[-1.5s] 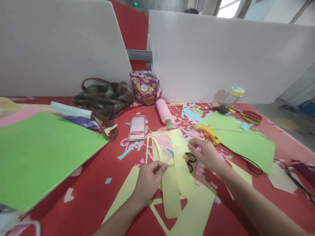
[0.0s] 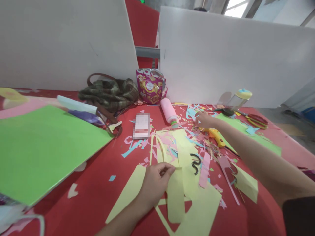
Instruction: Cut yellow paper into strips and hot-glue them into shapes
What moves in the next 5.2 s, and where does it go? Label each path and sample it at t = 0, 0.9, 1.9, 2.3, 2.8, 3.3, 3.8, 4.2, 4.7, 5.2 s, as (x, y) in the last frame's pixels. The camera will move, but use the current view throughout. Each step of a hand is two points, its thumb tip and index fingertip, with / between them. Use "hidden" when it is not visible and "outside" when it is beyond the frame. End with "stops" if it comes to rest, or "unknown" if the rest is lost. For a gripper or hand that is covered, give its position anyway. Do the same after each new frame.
yellow paper strip with folded end: (176, 195) (176, 195) (175, 195) (175, 195) (174, 195) (175, 194) (175, 192) (175, 196) (179, 198) (177, 184)
left hand: (174, 167)/(176, 174) (174, 168)/(176, 175) (174, 168)/(176, 175) (173, 168)/(176, 175) (173, 168)/(176, 174) (173, 167)/(176, 174) (173, 165)/(175, 172) (176, 169)/(178, 174) (177, 170)/(178, 176) (169, 161)/(173, 162)
right hand: (197, 126)/(196, 126) (193, 124)/(192, 122) (189, 124)/(189, 123) (186, 118)/(186, 117) (185, 115)/(185, 114) (187, 115)/(186, 112) (184, 120)/(181, 123) (179, 169)/(178, 173) (184, 170)/(183, 167) (189, 156)/(187, 149)

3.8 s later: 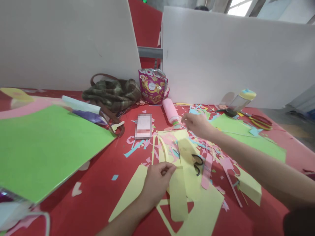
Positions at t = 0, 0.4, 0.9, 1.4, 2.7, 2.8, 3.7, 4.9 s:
yellow paper strip with folded end: (178, 193) (177, 197) (181, 199) (179, 185) (150, 184) (150, 184) (175, 190) (174, 194)
yellow paper strip with folded end: (188, 160) (188, 160) (188, 160) (187, 164) (185, 159) (185, 155) (185, 191) (182, 191)
left hand: (175, 166)/(178, 173) (178, 170)/(181, 175) (179, 171)/(181, 177) (171, 162)/(175, 163) (158, 159)/(157, 156) (161, 158)/(160, 156) (178, 173)/(180, 163) (178, 167)/(181, 166)
right hand: (187, 121)/(184, 124) (182, 170)/(180, 174) (187, 172)/(185, 168) (191, 157)/(190, 150) (198, 146)/(195, 146) (198, 144)/(196, 144) (187, 165)/(183, 170) (184, 167)/(183, 169)

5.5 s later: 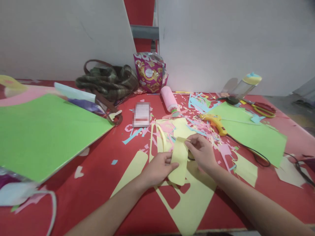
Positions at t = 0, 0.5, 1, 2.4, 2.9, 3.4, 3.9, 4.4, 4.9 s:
yellow paper strip with folded end: (177, 164) (177, 164) (176, 173) (172, 177) (172, 176) (173, 175) (173, 176) stops
yellow paper strip with folded end: (179, 162) (180, 163) (178, 172) (173, 175) (173, 175) (174, 174) (175, 175) stops
left hand: (183, 165)/(185, 159) (184, 165)/(188, 162) (177, 154)/(182, 152) (174, 156)/(174, 167) (172, 156)/(176, 160) (173, 156)/(178, 161) (174, 155)/(177, 156) (174, 155)/(177, 159) (175, 156)/(177, 160)
right hand: (187, 143)/(188, 143) (187, 144)/(188, 144) (183, 150)/(183, 151) (181, 153)/(180, 155) (179, 155)/(178, 154) (179, 154)/(179, 155) stops

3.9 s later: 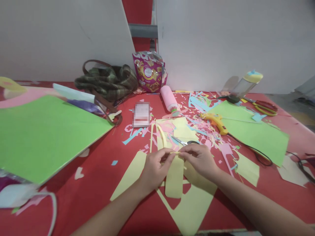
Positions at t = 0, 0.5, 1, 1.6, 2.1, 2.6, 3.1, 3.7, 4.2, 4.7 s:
yellow paper strip with folded end: (174, 176) (174, 178) (174, 178) (175, 178) (173, 181) (173, 175) (170, 169) (169, 172) (170, 173) (172, 167)
yellow paper strip with folded end: (175, 175) (175, 176) (176, 177) (176, 177) (174, 180) (175, 174) (172, 168) (178, 172) (183, 172) (190, 163)
left hand: (175, 155)/(178, 156) (175, 155)/(177, 159) (175, 156)/(177, 160) (174, 155)/(179, 158) (175, 158)/(180, 162) (176, 154)/(178, 153) (174, 150)/(170, 157) (173, 150)/(174, 146) (171, 150)/(173, 150) (168, 147)/(166, 147)
right hand: (180, 154)/(179, 157) (180, 154)/(179, 158) (181, 153)/(178, 157) (183, 153)/(178, 158) (179, 155)/(181, 162) (185, 151)/(180, 154) (182, 151)/(183, 151) (181, 152)/(182, 154) (185, 149)/(183, 146) (191, 141)/(189, 139)

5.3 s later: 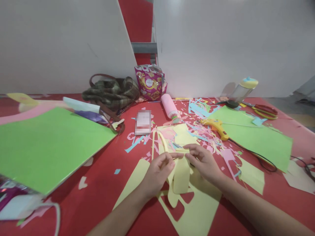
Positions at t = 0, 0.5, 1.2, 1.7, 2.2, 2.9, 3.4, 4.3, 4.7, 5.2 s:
yellow hot glue gun: (217, 127) (217, 127) (217, 127) (217, 127) (214, 125) (219, 119) (211, 130) (205, 147) (204, 149) (203, 150)
yellow paper strip with folded end: (172, 186) (171, 184) (172, 191) (166, 176) (166, 172) (165, 169) (165, 160) (162, 152) stops
yellow paper strip with folded end: (182, 173) (183, 178) (186, 179) (190, 175) stops
left hand: (175, 161)/(172, 169) (175, 163)/(172, 170) (174, 164)/(168, 170) (166, 153)/(161, 159) (173, 159)/(165, 155) (172, 159)/(165, 148) (169, 157)/(165, 145) (169, 158)/(158, 139) (170, 159)/(161, 140) (170, 159)/(160, 140)
right hand: (186, 154)/(183, 149) (187, 153)/(186, 156) (194, 175)/(181, 159) (192, 146)/(190, 142) (217, 133)/(219, 133) (213, 131)/(216, 131) (203, 141)/(206, 144) (200, 157)/(196, 154) (199, 162)/(196, 159) (198, 160)/(193, 153)

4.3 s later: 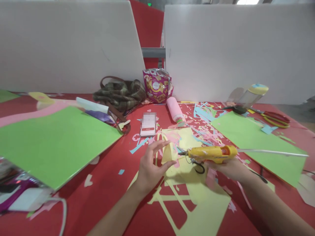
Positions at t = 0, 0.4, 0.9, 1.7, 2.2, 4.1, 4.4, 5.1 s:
yellow paper strip with folded end: (167, 156) (168, 156) (168, 156) (168, 157) (168, 157) (171, 162) stops
left hand: (174, 162)/(164, 143) (174, 163)/(166, 144) (175, 164)/(166, 144) (175, 165)/(166, 145) (176, 164)/(166, 145) (178, 172)/(172, 150) (178, 171)/(171, 149) (176, 169)/(168, 147)

